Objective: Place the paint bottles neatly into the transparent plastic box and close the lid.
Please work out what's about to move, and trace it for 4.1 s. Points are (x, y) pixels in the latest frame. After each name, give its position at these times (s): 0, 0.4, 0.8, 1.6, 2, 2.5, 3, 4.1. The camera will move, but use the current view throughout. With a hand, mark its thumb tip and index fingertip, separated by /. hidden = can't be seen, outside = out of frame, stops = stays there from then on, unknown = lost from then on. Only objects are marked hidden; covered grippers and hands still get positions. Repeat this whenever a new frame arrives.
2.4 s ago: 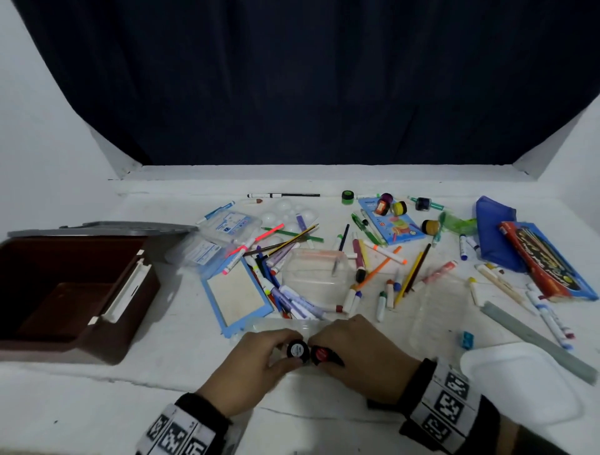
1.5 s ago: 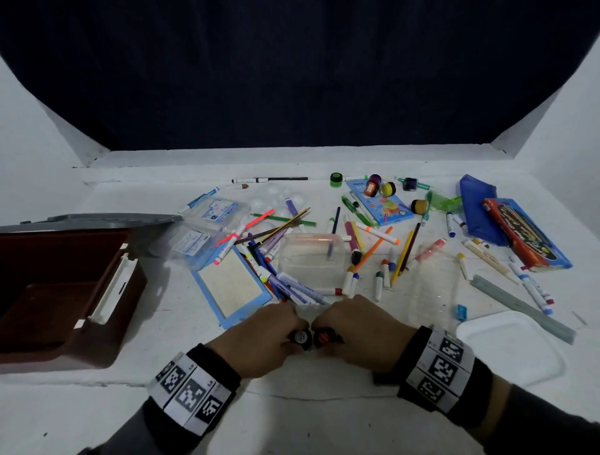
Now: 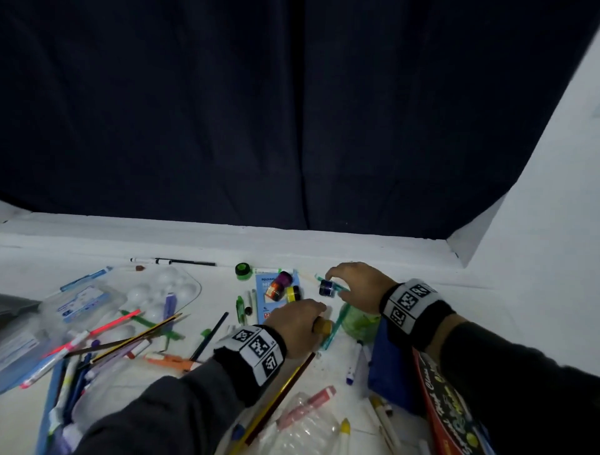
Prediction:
ochre paint bottle: (322, 326) (319, 328) (288, 291) outside outside outside outside hidden
dark blue paint bottle: (327, 288) (326, 289) (324, 277) outside outside outside outside outside
left hand: (325, 330)/(326, 313) (320, 334)/(318, 324) (300, 304)/(279, 296) outside outside outside outside outside
right hand: (340, 289)/(327, 278) (333, 291)/(317, 286) (319, 285)/(314, 266) outside outside outside outside outside

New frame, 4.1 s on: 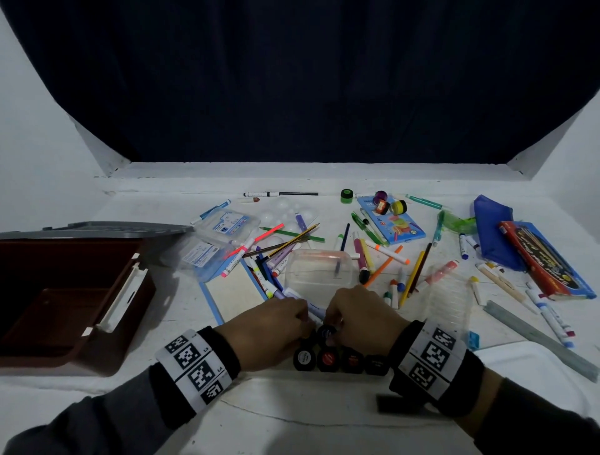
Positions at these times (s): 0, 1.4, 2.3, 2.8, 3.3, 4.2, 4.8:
green paint bottle: (347, 195) (347, 195) (346, 202) (329, 182) (261, 312) (255, 358) (256, 358)
yellow paint bottle: (398, 207) (398, 207) (399, 210) (394, 201) (307, 310) (280, 358) (279, 358)
left hand: (297, 336)/(299, 342) (363, 210)/(363, 204) (346, 206)/(349, 200) (339, 181)/(338, 176) (270, 329)/(272, 304) (263, 369)/(272, 346) (276, 340)/(278, 320)
right hand: (320, 337)/(330, 324) (405, 225)/(402, 221) (395, 212)/(397, 209) (383, 209)/(387, 191) (298, 322)/(298, 305) (273, 368)/(282, 352) (291, 328)/(283, 314)

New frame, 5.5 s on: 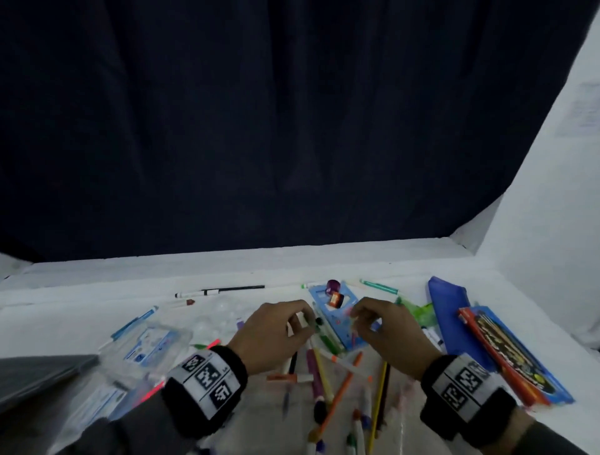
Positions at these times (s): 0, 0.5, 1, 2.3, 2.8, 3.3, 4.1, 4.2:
orange paint bottle: (336, 299) (338, 300) (329, 306) outside outside outside outside outside
purple paint bottle: (333, 286) (333, 286) (337, 287) outside outside outside outside outside
left hand: (315, 327)/(316, 323) (338, 305)/(345, 289) (330, 307)/(332, 294) outside outside outside outside outside
right hand: (359, 324)/(353, 323) (355, 280)/(333, 274) (340, 290)/(333, 288) outside outside outside outside/(292, 448) outside/(296, 441)

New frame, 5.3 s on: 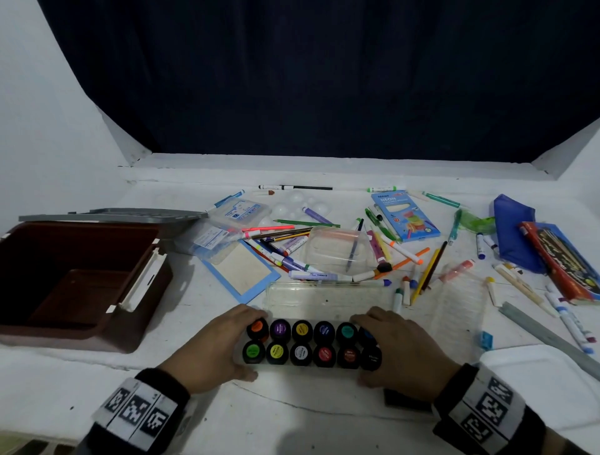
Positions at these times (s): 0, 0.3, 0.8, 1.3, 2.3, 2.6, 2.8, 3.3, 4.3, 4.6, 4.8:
white paint bottle: (301, 353) (301, 355) (301, 355) (301, 355) (301, 355) (301, 355) (301, 355) (301, 355) (304, 355) (296, 343) (276, 316)
red paint bottle: (325, 355) (325, 356) (325, 356) (325, 356) (325, 356) (325, 356) (325, 356) (325, 356) (325, 356) (319, 344) (299, 321)
ochre paint bottle: (302, 329) (301, 331) (301, 331) (301, 331) (301, 331) (301, 331) (301, 331) (301, 331) (303, 330) (297, 318) (281, 290)
dark blue paint bottle: (324, 331) (324, 332) (324, 332) (324, 332) (324, 332) (324, 332) (324, 332) (324, 332) (323, 332) (319, 319) (302, 296)
green paint bottle: (253, 352) (254, 354) (254, 354) (254, 354) (254, 354) (254, 354) (254, 354) (254, 354) (252, 354) (243, 342) (219, 308)
yellow paint bottle: (277, 352) (277, 354) (277, 354) (277, 354) (277, 354) (277, 354) (277, 354) (277, 354) (280, 353) (271, 342) (251, 312)
orange paint bottle: (258, 328) (258, 330) (258, 330) (258, 330) (258, 330) (258, 330) (258, 330) (258, 330) (254, 329) (247, 316) (226, 280)
purple paint bottle: (280, 329) (280, 331) (280, 331) (280, 331) (280, 331) (280, 331) (280, 331) (280, 331) (280, 330) (274, 317) (255, 287)
transparent paint box: (312, 346) (313, 348) (313, 348) (313, 348) (313, 348) (313, 348) (313, 348) (313, 348) (308, 347) (302, 333) (280, 308)
transparent paint box lid: (323, 298) (323, 298) (322, 301) (315, 288) (312, 341) (312, 340) (312, 340) (313, 339) (309, 340) (302, 327) (279, 302)
left hand: (261, 376)/(272, 314) (278, 343)/(270, 293) (289, 309)/(278, 283) (262, 291)/(258, 266) (243, 358)/(250, 342) (249, 354)/(255, 339) (252, 352)/(247, 332) (251, 354)/(243, 342) (250, 349)/(243, 335) (240, 341)/(238, 326) (215, 311)/(213, 287)
right hand: (356, 376)/(347, 317) (352, 356)/(358, 304) (362, 305)/(374, 287) (373, 289)/(379, 273) (370, 351)/(374, 326) (359, 345)/(362, 313) (356, 343)/(364, 319) (358, 342)/(391, 352) (320, 375)/(317, 319) (315, 366)/(313, 304) (294, 350)/(296, 284)

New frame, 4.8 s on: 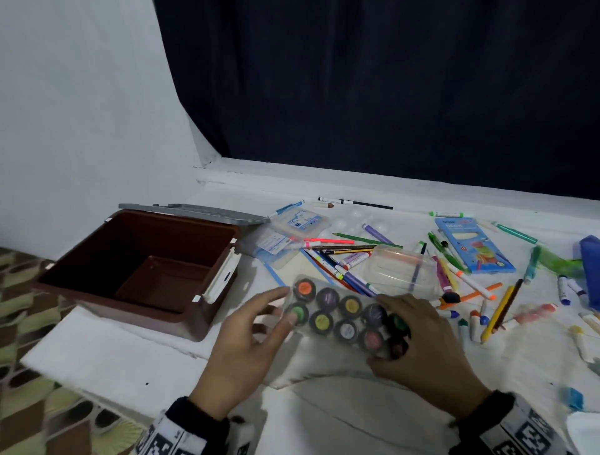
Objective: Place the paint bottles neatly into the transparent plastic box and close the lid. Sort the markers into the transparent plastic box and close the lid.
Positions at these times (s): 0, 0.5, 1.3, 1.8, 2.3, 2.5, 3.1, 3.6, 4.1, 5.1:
white paint bottle: (346, 331) (236, 265) (169, 267) (161, 273) stops
red paint bottle: (371, 341) (262, 270) (185, 267) (176, 276) (178, 280) stops
ochre paint bottle: (352, 306) (246, 241) (180, 253) (171, 260) stops
dark blue paint bottle: (374, 315) (269, 246) hidden hidden (187, 267) stops
green paint bottle: (297, 314) (175, 251) (120, 262) hidden hidden hidden (134, 270) stops
yellow paint bottle: (322, 323) (209, 259) (153, 268) (146, 271) stops
orange paint bottle: (305, 288) (188, 225) (139, 251) (131, 251) (137, 253) (139, 254) (145, 256) stops
purple paint bottle: (327, 298) (219, 234) (163, 254) (156, 257) stops
transparent paint box: (352, 324) (243, 254) (172, 261) (162, 266) (170, 271) stops
transparent paint box lid: (352, 318) (244, 250) (174, 258) (163, 264) (170, 268) stops
clear hinged marker case with labels: (289, 232) (289, 232) (289, 232) (289, 232) (289, 232) (289, 232) (289, 232) (300, 226) (323, 210) (358, 324)
left hand: (293, 316)/(293, 294) (159, 250)/(164, 233) (90, 240)/(108, 227) (96, 248)/(116, 236) (100, 251)/(122, 238) (134, 248)/(151, 236) (313, 253)/(303, 238) (305, 252)/(302, 233) (293, 206)/(307, 178) (326, 321)/(347, 307)
right hand: (367, 370)/(369, 303) (255, 293)/(266, 232) (159, 273)/(177, 250) (176, 285)/(179, 253) (166, 259)/(178, 250) (199, 248)/(201, 246) (398, 306)/(394, 273) (401, 299)/(393, 262) (386, 285)/(389, 266) (426, 289)/(404, 296)

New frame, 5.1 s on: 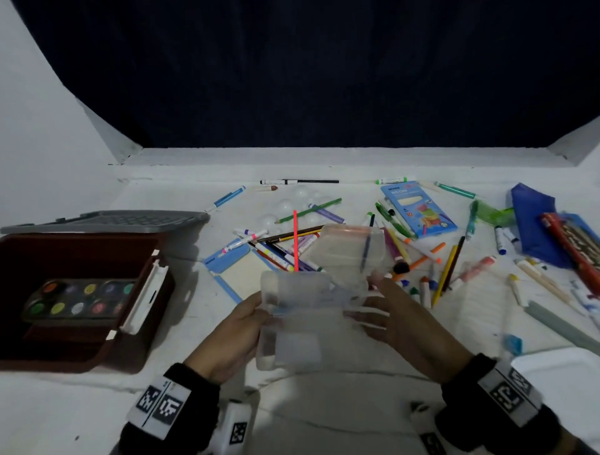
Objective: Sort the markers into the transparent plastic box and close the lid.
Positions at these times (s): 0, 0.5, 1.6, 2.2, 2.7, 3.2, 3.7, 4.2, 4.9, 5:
clear hinged marker case with labels: (307, 321) (308, 333) (304, 350) (299, 353) stops
white marker with yellow cap: (274, 259) (274, 259) (274, 259) (274, 259) (271, 251) (270, 280) (279, 298) (192, 293) (210, 376) (210, 376)
white marker with green cap: hidden hidden (324, 273) (318, 271) (328, 253) (349, 280) (343, 304) (307, 317) (307, 330) (303, 328)
neon pink pen: (295, 240) (295, 240) (295, 240) (295, 240) (293, 255) (282, 247) stops
left hand: (275, 322)/(295, 303) (274, 307)/(278, 299) (243, 334)/(249, 300) (279, 255)/(267, 249) (281, 256)/(273, 251) (281, 272)/(277, 258) (287, 310)/(284, 292) (248, 269)/(242, 258) (254, 341)/(252, 322) (256, 341)/(253, 322)
right hand: (369, 274)/(352, 281) (361, 341)/(334, 304) (346, 309)/(337, 284) (335, 279)/(335, 275) (331, 275)/(333, 255) (340, 308)/(343, 248) (339, 314)/(334, 266) (305, 325)/(297, 278) (305, 337)/(291, 291) (303, 333)/(288, 287)

